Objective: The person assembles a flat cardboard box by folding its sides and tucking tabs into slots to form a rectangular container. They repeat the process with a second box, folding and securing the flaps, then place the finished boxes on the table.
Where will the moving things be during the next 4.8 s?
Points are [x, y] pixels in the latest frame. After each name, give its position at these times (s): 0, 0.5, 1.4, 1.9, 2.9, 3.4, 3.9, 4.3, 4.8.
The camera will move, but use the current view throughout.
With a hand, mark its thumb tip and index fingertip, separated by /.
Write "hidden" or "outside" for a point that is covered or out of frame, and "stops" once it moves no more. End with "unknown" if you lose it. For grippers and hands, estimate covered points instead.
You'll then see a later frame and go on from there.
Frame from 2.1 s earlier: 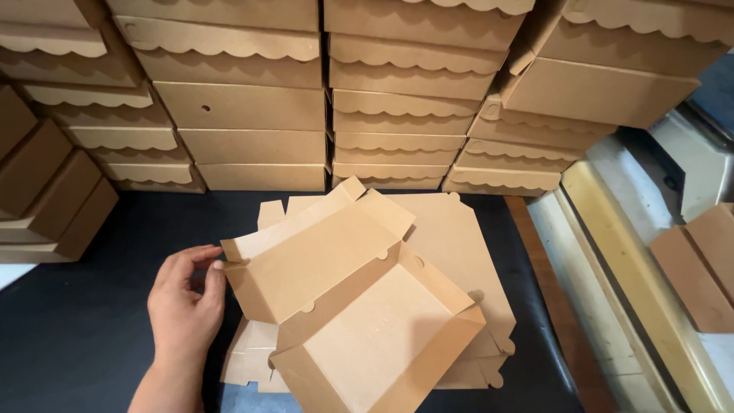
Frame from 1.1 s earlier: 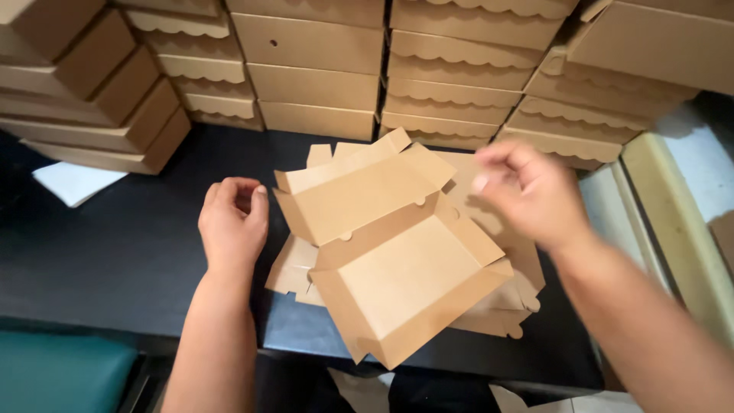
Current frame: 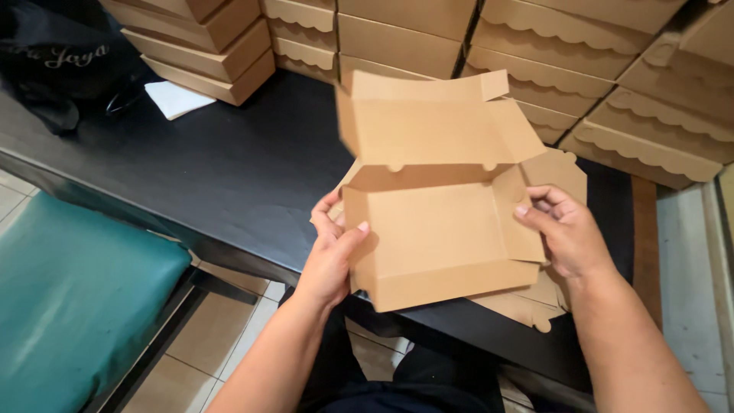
brown cardboard box with hinged lid: [436, 189] [435, 200] [423, 175] [438, 143] [490, 134] [496, 137] [493, 138] [494, 135] [492, 131]
left hand: [363, 228]/[347, 196] [355, 224]/[355, 193] [497, 197]/[483, 199] [511, 165]/[507, 174] [538, 181]/[548, 180] [548, 195]/[547, 197] [547, 198]/[539, 197] stops
right hand: [521, 211]/[520, 196] [544, 210]/[519, 189] [549, 233]/[558, 184] [570, 243]/[552, 203] [599, 223]/[592, 224] [579, 233]/[580, 239] [580, 226]/[584, 239] [576, 221]/[578, 233] [575, 213]/[571, 219]

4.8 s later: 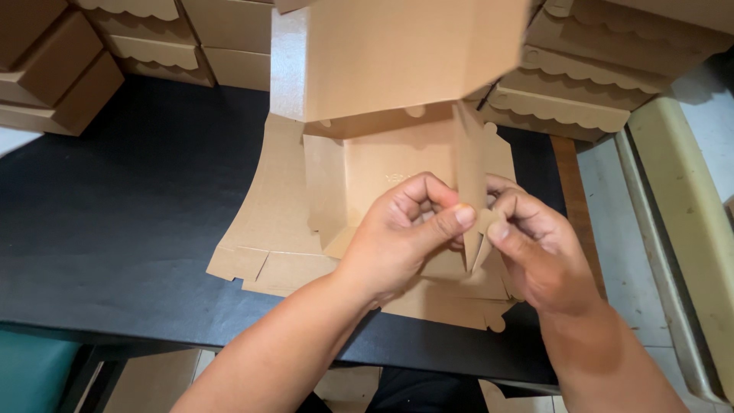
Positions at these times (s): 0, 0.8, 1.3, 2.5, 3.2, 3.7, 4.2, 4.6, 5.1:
brown cardboard box with hinged lid: [390, 132] [393, 124] [384, 123] [391, 133] [432, 142] [404, 162] [374, 199] [363, 217] [363, 220]
left hand: [464, 213]/[456, 212] [457, 205]/[454, 200] [447, 195]/[439, 199] [422, 190]/[423, 154] [267, 133]/[301, 102] [187, 142]/[256, 109] [357, 258]/[338, 213] [355, 245]/[319, 210] [345, 237]/[317, 208]
right hand: [500, 226]/[497, 233] [478, 229]/[487, 225] [460, 252]/[472, 223] [504, 189]/[510, 179] [641, 154]/[608, 152] [556, 172]/[516, 140] [501, 190]/[480, 163] [405, 354]/[399, 315] [418, 365]/[421, 360]

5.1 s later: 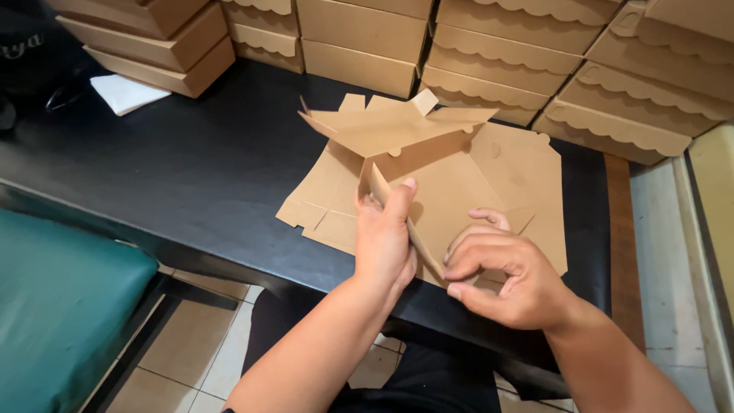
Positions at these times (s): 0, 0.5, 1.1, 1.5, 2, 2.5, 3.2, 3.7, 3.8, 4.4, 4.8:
brown cardboard box with hinged lid: [427, 170] [436, 170] [445, 163] [446, 166] [475, 143] [489, 133] [486, 134] [488, 135] [488, 133] [495, 129] [495, 135]
left hand: [409, 183]/[386, 162] [421, 184]/[392, 164] [427, 283]/[424, 249] [460, 264]/[447, 250] [515, 211]/[501, 208] [507, 186]/[508, 175] [515, 177]/[516, 173] [511, 186]/[522, 167] [511, 188]/[521, 163] [520, 164]/[529, 142] [523, 177]/[536, 134]
right hand: [456, 294]/[460, 287] [447, 270]/[454, 238] [465, 235]/[458, 217] [482, 249]/[478, 238] [529, 209]/[549, 189] [540, 210]/[552, 202] [542, 203]/[557, 202] [538, 218]/[541, 216] [538, 220]/[542, 219] [554, 193]/[647, 137] [580, 174]/[583, 173]

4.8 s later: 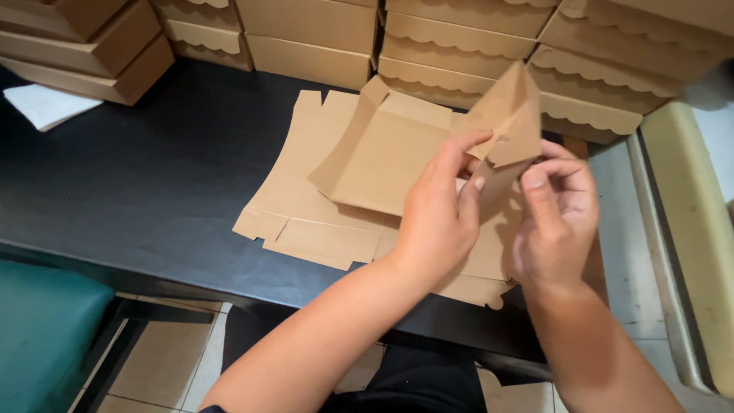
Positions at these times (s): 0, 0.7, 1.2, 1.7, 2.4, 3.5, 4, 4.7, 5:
brown cardboard box with hinged lid: [445, 138] [449, 140] [444, 141] [452, 142] [448, 144] [430, 153] [424, 152] [415, 130] [418, 128]
left hand: [477, 183]/[486, 137] [477, 184]/[485, 139] [477, 174]/[487, 161] [485, 188]/[491, 177] [487, 191]/[489, 182] [478, 183]/[487, 170] [486, 191]/[485, 177] [430, 143]/[415, 131] [425, 141]/[412, 135]
right hand: [535, 175]/[538, 173] [530, 172]/[527, 176] [515, 174]/[523, 179] [533, 166]/[540, 170] [521, 171]/[531, 180] [513, 171]/[536, 162] [491, 183]/[508, 173] [470, 203]/[485, 178] [459, 204]/[471, 191]

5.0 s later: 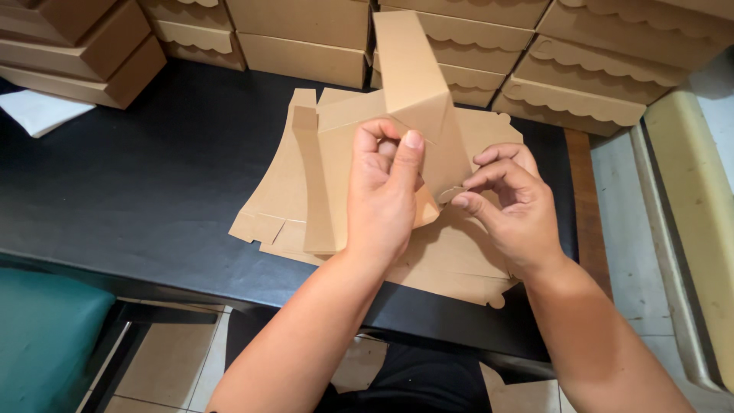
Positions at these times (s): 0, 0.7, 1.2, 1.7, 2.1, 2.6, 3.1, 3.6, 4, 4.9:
brown cardboard box with hinged lid: [411, 124] [411, 127] [413, 127] [411, 127] [413, 129] [410, 128] [392, 134] [466, 157] [476, 176] [455, 163]
left hand: [417, 137]/[404, 132] [448, 178]/[452, 164] [458, 189]/[461, 169] [455, 189]/[458, 170] [459, 198]/[463, 176] [469, 198]/[474, 179] [464, 193]/[468, 175] [461, 260]/[482, 246] [397, 246]/[400, 242] [369, 89]/[402, 93]
right hand: [455, 201]/[467, 187] [474, 187]/[480, 188] [483, 176]/[491, 180] [487, 182]/[493, 172] [482, 179]/[491, 178] [468, 190]/[490, 153] [481, 178]/[485, 168] [623, 125]/[560, 108] [580, 141]/[554, 119] [523, 152]/[521, 123]

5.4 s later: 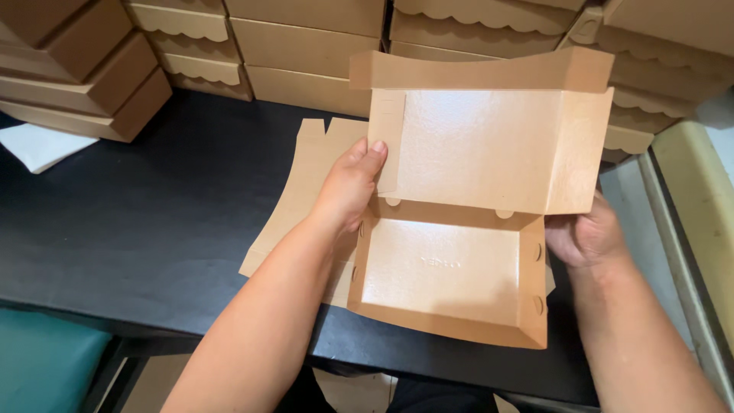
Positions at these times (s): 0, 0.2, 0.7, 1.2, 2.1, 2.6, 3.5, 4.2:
brown cardboard box with hinged lid: [459, 204] [457, 208] [443, 228] [447, 242] [451, 252] [459, 266] [455, 288] [462, 267]
left hand: [383, 142]/[399, 139] [387, 145]/[402, 139] [374, 129]/[388, 134] [384, 135]/[398, 137] [390, 136]/[380, 106] [394, 144]/[393, 136] [399, 137]/[398, 135] [426, 176]/[404, 119]
right hand: [572, 185]/[547, 163] [556, 185]/[533, 170] [526, 195]/[517, 191] [550, 183]/[556, 190] [574, 178]/[589, 154] [594, 169]/[593, 154] [591, 178]/[593, 178] [610, 178]/[602, 144]

